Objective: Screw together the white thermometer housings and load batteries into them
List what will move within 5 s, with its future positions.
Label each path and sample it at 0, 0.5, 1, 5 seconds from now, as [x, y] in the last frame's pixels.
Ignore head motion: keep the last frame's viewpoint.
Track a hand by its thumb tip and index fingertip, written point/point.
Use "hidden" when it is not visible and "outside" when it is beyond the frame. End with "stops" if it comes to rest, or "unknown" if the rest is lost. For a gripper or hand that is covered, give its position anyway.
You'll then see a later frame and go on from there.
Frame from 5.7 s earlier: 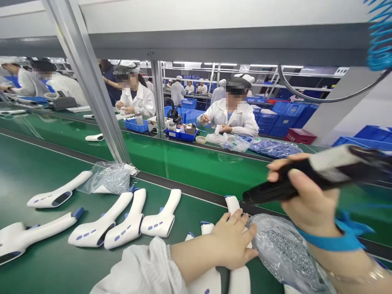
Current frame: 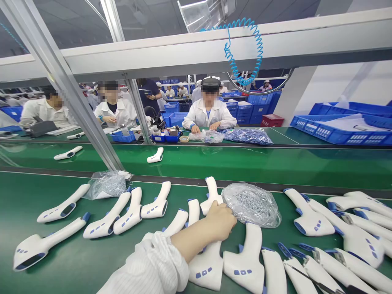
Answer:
black electric screwdriver: hidden hidden [163, 157] [206, 149]
white thermometer housing with blue buttons: [176, 225] [176, 225] [176, 225] [191, 195]
left hand: [228, 230]/[226, 230] [205, 216]/[197, 224] [161, 220]/[167, 216] [185, 208]/[192, 195]

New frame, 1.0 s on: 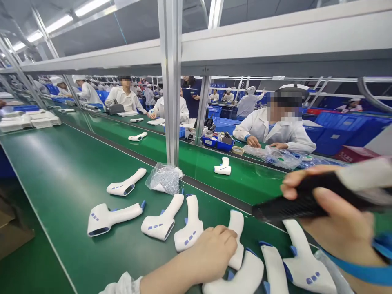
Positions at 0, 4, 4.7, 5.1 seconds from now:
black electric screwdriver: [328, 194] outside [296, 173] [293, 172]
white thermometer housing with blue buttons: [243, 276] [270, 237] [267, 232] [267, 232]
left hand: [228, 255]/[234, 252] [260, 253]/[268, 236] [257, 259]/[268, 238] [259, 256]/[268, 237]
right hand: [313, 183]/[306, 174] outside/[390, 182] [276, 173]/[281, 167] [276, 172]/[278, 165]

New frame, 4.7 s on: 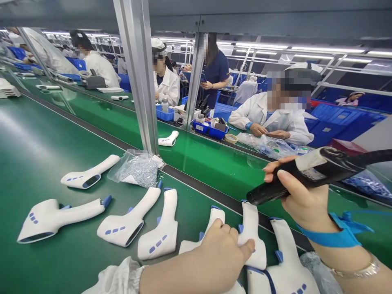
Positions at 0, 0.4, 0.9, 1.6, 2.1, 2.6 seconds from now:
black electric screwdriver: [306, 173] [306, 174] [302, 178] [284, 170] [276, 170] [275, 167]
right hand: [276, 172]/[283, 163] [279, 171]/[282, 161] [282, 176]/[284, 163] [261, 174]/[267, 162] [256, 168]/[262, 161] [254, 169]/[261, 161]

